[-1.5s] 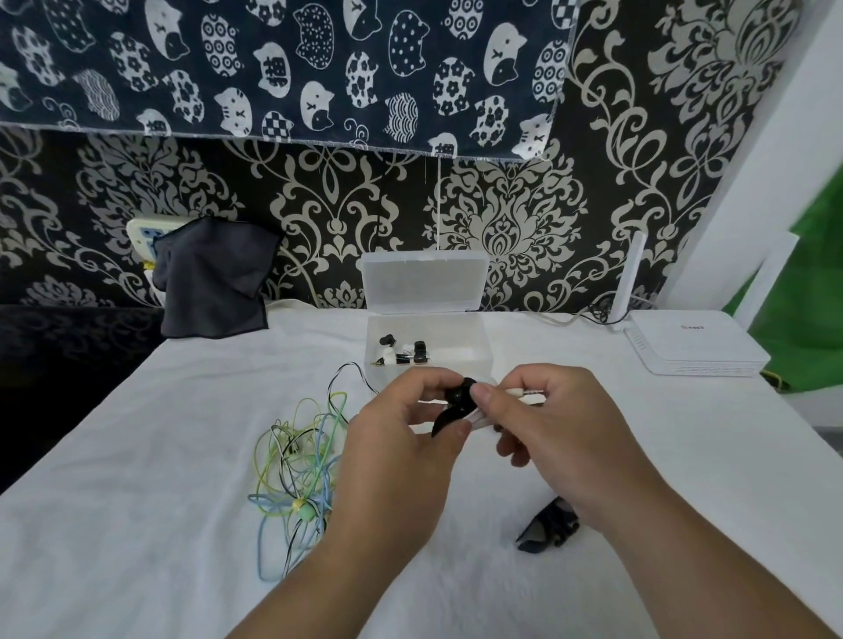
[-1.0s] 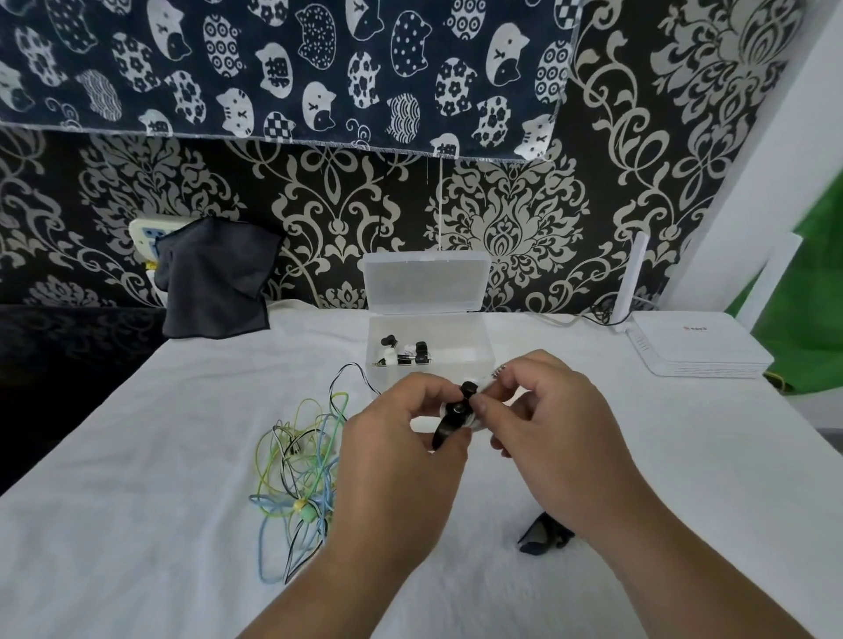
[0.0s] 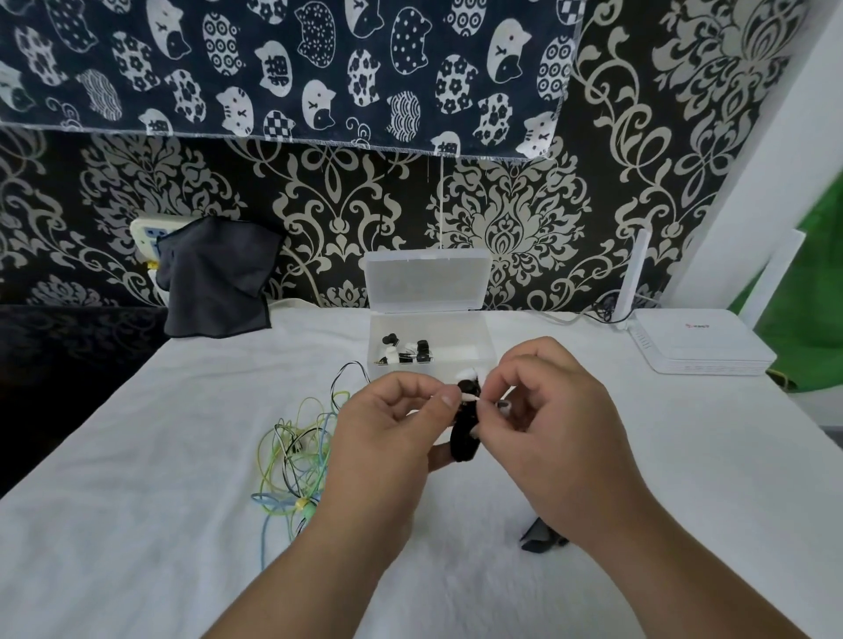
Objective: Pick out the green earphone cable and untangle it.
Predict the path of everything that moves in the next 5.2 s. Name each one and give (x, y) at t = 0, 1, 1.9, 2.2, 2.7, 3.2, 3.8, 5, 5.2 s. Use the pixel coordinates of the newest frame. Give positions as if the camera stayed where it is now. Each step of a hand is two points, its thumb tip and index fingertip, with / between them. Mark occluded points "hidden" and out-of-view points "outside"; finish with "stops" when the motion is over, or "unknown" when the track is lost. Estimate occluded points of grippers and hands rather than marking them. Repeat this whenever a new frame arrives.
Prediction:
black winder wrapped with white earphones: (469, 390) (466, 391) (453, 389) (464, 299) (453, 327) (444, 353) stops
black cable winder: (464, 439) (465, 439) (489, 410) (502, 413) (498, 410) (500, 412) stops
green earphone cable: (292, 460) (292, 460) (292, 460) (292, 460) (292, 460) (292, 460) (354, 461) (344, 461) (370, 452)
tangled bunch of coloured earphones: (295, 482) (295, 482) (295, 482) (295, 482) (295, 482) (295, 482) (343, 504) (321, 505) (312, 516)
left hand: (450, 396)/(451, 406) (451, 408)/(447, 415) (451, 400)/(455, 407) (468, 310)/(457, 327) (451, 346)/(432, 345) (416, 307)/(422, 304) (353, 450)/(327, 418) (302, 433)/(350, 392) (359, 446)/(373, 430)
right hand: (479, 406)/(489, 410) (479, 404)/(492, 402) (501, 418)/(497, 416) (527, 406)/(519, 405) (519, 403)/(511, 411) (483, 427)/(481, 445) (401, 492)/(363, 471) (378, 480)/(354, 444) (389, 463)/(365, 438)

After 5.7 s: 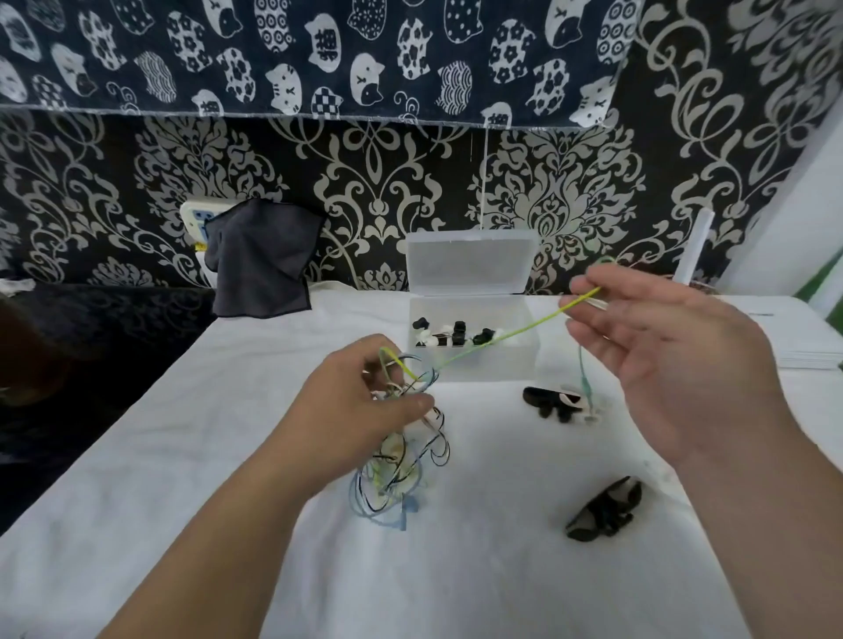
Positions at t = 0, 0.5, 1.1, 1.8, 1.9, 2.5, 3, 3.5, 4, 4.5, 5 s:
green earphone cable: (527, 328) (565, 338) (475, 422) (640, 282) (669, 285) (668, 299) (597, 455) (567, 470) (612, 366) (553, 412) (600, 396)
tangled bunch of coloured earphones: (398, 455) (374, 435) (378, 466) (389, 457) (387, 457) (414, 501) (441, 483) (442, 487) (438, 433) (446, 469) (434, 450)
left hand: (431, 392)/(400, 386) (319, 356)/(288, 354) (374, 345)/(330, 368) (285, 398)/(294, 411) (259, 406)/(280, 408) (453, 413)/(457, 416) (479, 366)/(456, 397) (489, 385)/(487, 394) (389, 393)/(401, 387) (444, 455)/(450, 421) (412, 376)/(413, 387)
right hand: (596, 309)/(583, 273) (677, 320)/(696, 303) (530, 403)/(526, 403) (778, 264)/(769, 292) (816, 265)/(799, 292) (828, 255)/(727, 241) (552, 380)/(548, 318) (501, 382)/(498, 416) (622, 274)/(612, 315) (542, 328)/(558, 370) (593, 310)/(618, 349)

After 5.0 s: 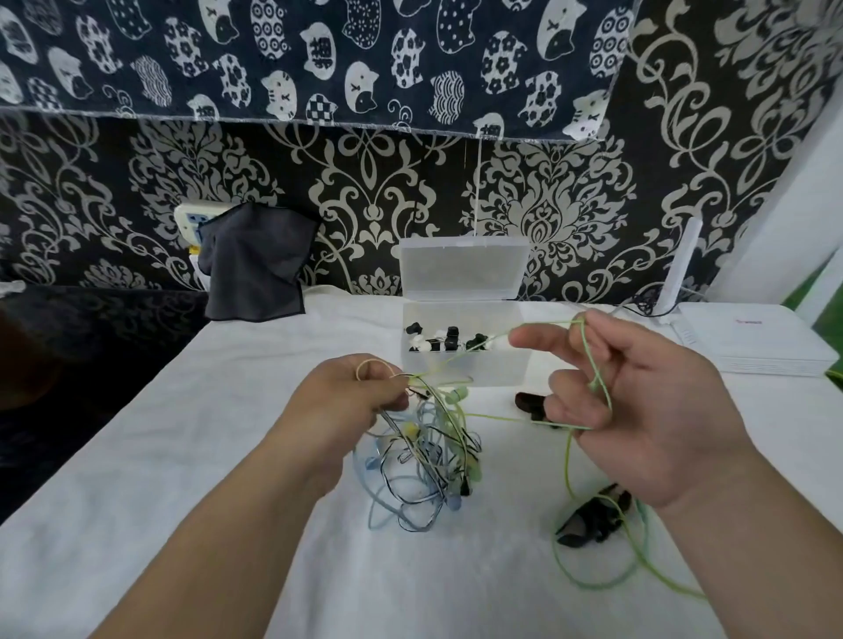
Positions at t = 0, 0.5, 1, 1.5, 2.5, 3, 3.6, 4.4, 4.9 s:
green earphone cable: (586, 402) (565, 397) (581, 396) (595, 389) (596, 425) (612, 373) (528, 440) (582, 379) (599, 379)
tangled bunch of coloured earphones: (424, 455) (414, 463) (418, 456) (418, 443) (427, 442) (426, 439) (435, 450) (469, 471) (431, 439)
left hand: (403, 381)/(404, 392) (381, 393)/(396, 394) (404, 377)/(409, 374) (398, 370)/(421, 371) (405, 371)/(384, 365) (368, 347)/(376, 365) (399, 363)/(400, 345) (496, 433)/(474, 409) (415, 388)/(402, 389)
right hand: (580, 317)/(604, 356) (573, 316)/(614, 366) (587, 304)/(621, 357) (607, 303)/(641, 351) (554, 378)/(542, 388) (657, 299)/(693, 348) (545, 359)/(594, 384) (612, 314)/(655, 349) (587, 293)/(624, 354)

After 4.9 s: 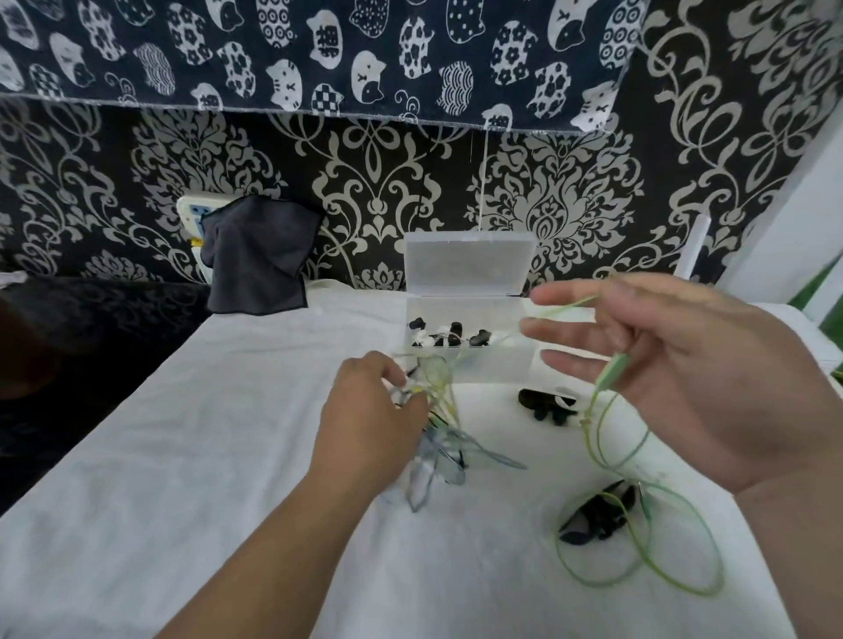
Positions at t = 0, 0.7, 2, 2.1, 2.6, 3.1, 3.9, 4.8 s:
green earphone cable: (610, 375) (661, 374) (669, 365) (689, 404) (594, 504) (567, 468) (562, 447) (550, 449)
tangled bunch of coloured earphones: (435, 435) (400, 421) (380, 473) (367, 483) (373, 487) (384, 478) (382, 468) (390, 469)
left hand: (419, 383)/(406, 384) (342, 372)/(360, 383) (443, 404)/(426, 395) (427, 396)/(408, 395) (451, 399)/(434, 397) (454, 396)/(445, 397) (387, 337)/(400, 359) (382, 338)/(397, 357)
right hand: (599, 288)/(636, 349) (705, 252)/(727, 310) (708, 247)/(733, 299) (691, 289)/(705, 316) (562, 426)/(528, 370) (488, 387)/(477, 414) (536, 394)/(551, 418) (492, 401)/(503, 435)

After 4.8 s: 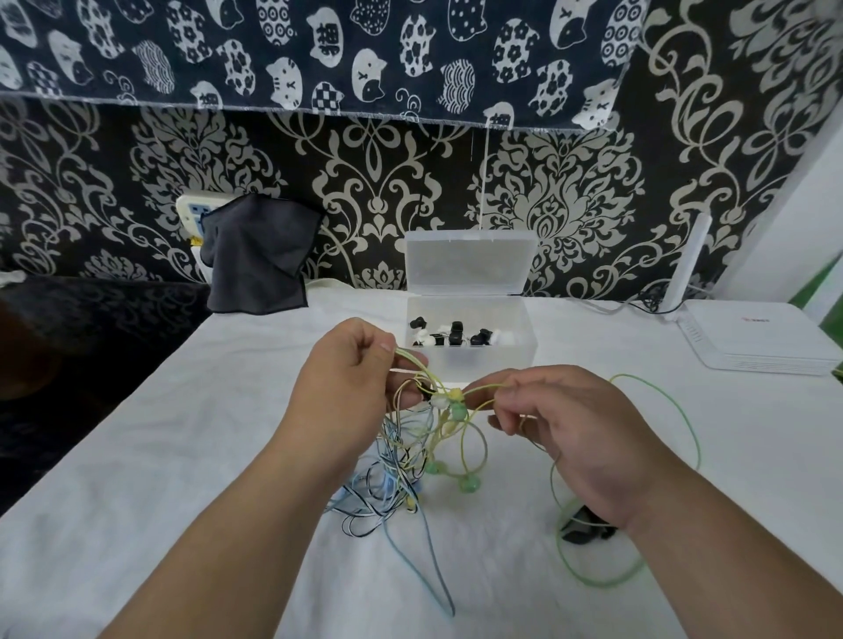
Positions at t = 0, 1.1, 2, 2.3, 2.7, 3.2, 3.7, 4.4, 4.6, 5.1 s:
green earphone cable: (553, 448) (542, 437) (543, 432) (580, 437) (594, 429) (568, 446) (589, 420) (594, 423) (594, 424) (580, 417)
tangled bunch of coloured earphones: (393, 469) (408, 482) (409, 483) (400, 474) (394, 464) (404, 464) (414, 465) (423, 470) stops
left hand: (384, 337)/(399, 357) (419, 377)/(457, 385) (442, 375)/(462, 384) (439, 372)/(440, 386) (411, 337)/(398, 386) (415, 349)/(374, 363) (408, 402)/(432, 378) (425, 373)/(421, 371) (417, 377)/(413, 379) (438, 401)/(437, 392)
right hand: (495, 401)/(506, 434) (504, 367)/(509, 401) (532, 349)/(546, 380) (578, 319)/(592, 353) (598, 320)/(588, 345) (555, 377)/(584, 397) (600, 326)/(629, 358) (617, 329)/(629, 353) (614, 324)/(637, 353) (608, 312)/(633, 346)

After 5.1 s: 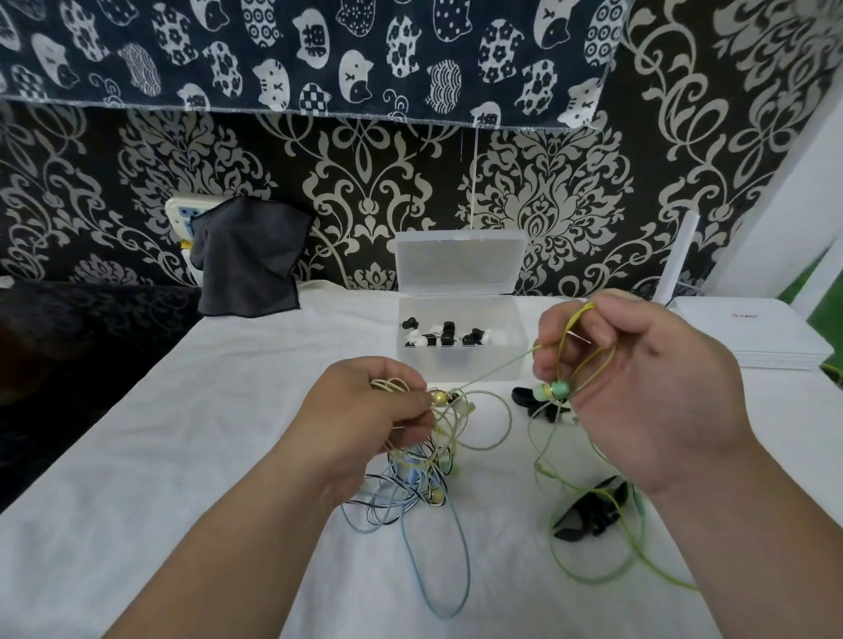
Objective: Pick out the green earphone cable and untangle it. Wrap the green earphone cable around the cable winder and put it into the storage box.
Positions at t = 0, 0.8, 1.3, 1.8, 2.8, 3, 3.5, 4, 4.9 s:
green earphone cable: (566, 415) (581, 416) (576, 468) (604, 474) (672, 428) (673, 439) (704, 454) (686, 459) (630, 458)
white cable winder: (573, 408) (573, 408) (573, 408) (573, 408) (573, 408) (573, 408) (573, 408) (579, 404) (478, 354)
left hand: (428, 401)/(427, 393) (395, 386)/(407, 398) (403, 357)/(389, 327) (451, 370)/(470, 392) (551, 433)/(514, 467) (545, 471)/(540, 493) (534, 446)/(558, 452) (547, 439)/(581, 418) (442, 357)/(438, 337)
right hand: (592, 310)/(617, 344) (623, 293)/(639, 325) (528, 365)/(529, 405) (556, 371)/(558, 383) (809, 317)/(821, 337) (806, 319)/(834, 343) (786, 332)/(803, 357) (729, 331)/(755, 358) (570, 352)/(567, 371)

